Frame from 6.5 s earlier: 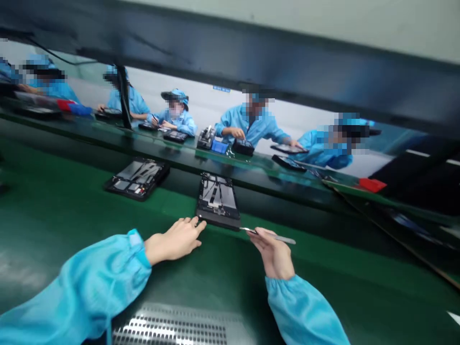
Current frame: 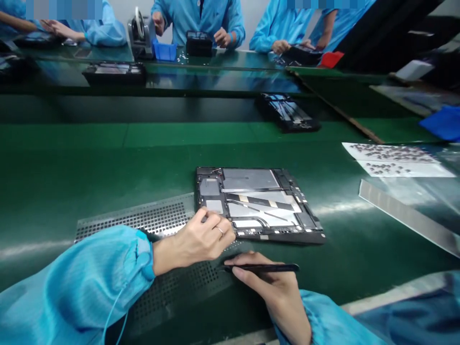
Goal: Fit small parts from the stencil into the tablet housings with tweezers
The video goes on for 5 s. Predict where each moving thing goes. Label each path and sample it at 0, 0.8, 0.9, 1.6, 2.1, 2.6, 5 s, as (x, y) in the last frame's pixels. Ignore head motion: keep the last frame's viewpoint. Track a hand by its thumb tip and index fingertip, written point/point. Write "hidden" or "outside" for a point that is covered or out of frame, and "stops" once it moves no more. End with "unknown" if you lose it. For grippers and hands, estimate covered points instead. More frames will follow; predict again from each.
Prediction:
black tweezers: (260, 268) (292, 262) (339, 267) (391, 254) (385, 252) (386, 252) hidden
left hand: (224, 230)/(226, 227) (224, 227)/(225, 225) (224, 227)/(226, 222) (226, 239)/(231, 220) (226, 235)/(231, 218) (226, 238)/(229, 218) (138, 122)/(133, 112)
right hand: (233, 264)/(228, 265) (262, 257)/(265, 258) (288, 254)/(300, 257) (303, 230)/(326, 231) (298, 227)/(322, 232) (298, 227)/(316, 229) unknown

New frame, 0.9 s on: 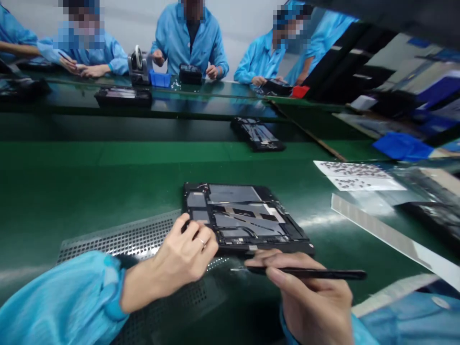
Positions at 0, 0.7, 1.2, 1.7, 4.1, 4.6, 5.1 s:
black tweezers: (300, 273) (326, 257) (322, 256) (322, 256) hidden hidden (230, 226)
open black tablet housing: hidden hidden hidden hidden (79, 134) (88, 130) (63, 126)
left hand: (210, 241)/(212, 237) (206, 251)/(213, 234) (207, 248)/(213, 232) (206, 251)/(211, 232) (133, 142)/(129, 133) (141, 155)/(136, 146) (149, 218)/(162, 208)
right hand: (263, 265)/(269, 266) (270, 241)/(281, 241) (266, 239)/(278, 241) (266, 239)/(274, 239) unknown

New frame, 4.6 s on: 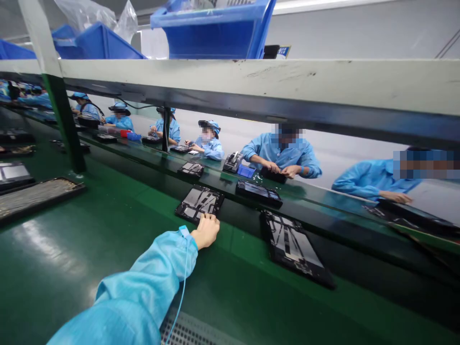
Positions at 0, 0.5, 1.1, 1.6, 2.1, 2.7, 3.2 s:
black tweezers: hidden outside outside outside outside outside (309, 287)
open black tablet housing: (201, 204) (206, 212) stops
left hand: (218, 233)/(218, 223) (212, 330)/(229, 326) outside outside outside outside (212, 251)/(225, 250)

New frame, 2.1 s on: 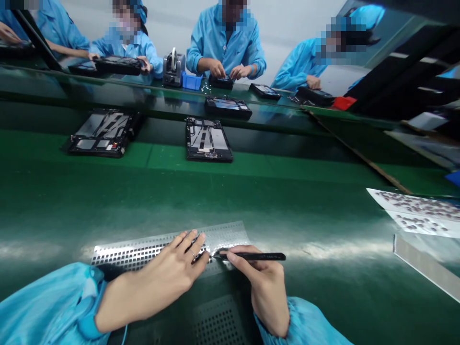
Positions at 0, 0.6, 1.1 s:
black tweezers: (251, 256) (251, 251) (251, 168)
left hand: (179, 264)/(206, 253) (175, 265)/(209, 252) (164, 178)/(178, 172)
right hand: (228, 250)/(227, 252) (233, 245)/(232, 249) (232, 162)/(236, 167)

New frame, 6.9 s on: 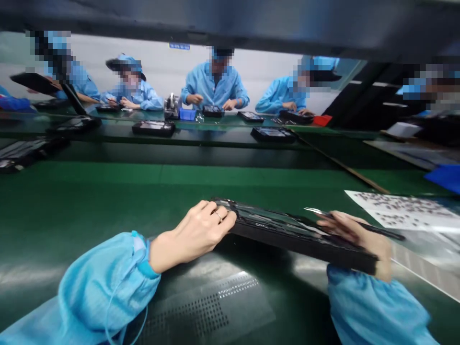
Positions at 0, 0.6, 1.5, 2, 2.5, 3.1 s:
black tweezers: (355, 223) (266, 303) (274, 300) (362, 287) (353, 283) (352, 283)
open black tablet housing: (291, 233) (264, 251) (263, 251) (282, 248) stops
left hand: (225, 222)/(233, 216) (232, 273)/(235, 273) (231, 275)/(234, 274) (244, 269)/(244, 254) stops
right hand: (342, 206)/(339, 218) (242, 304)/(239, 302) (252, 298)/(252, 300) (310, 268)/(319, 266) (298, 264)/(305, 262) (299, 261)/(307, 258)

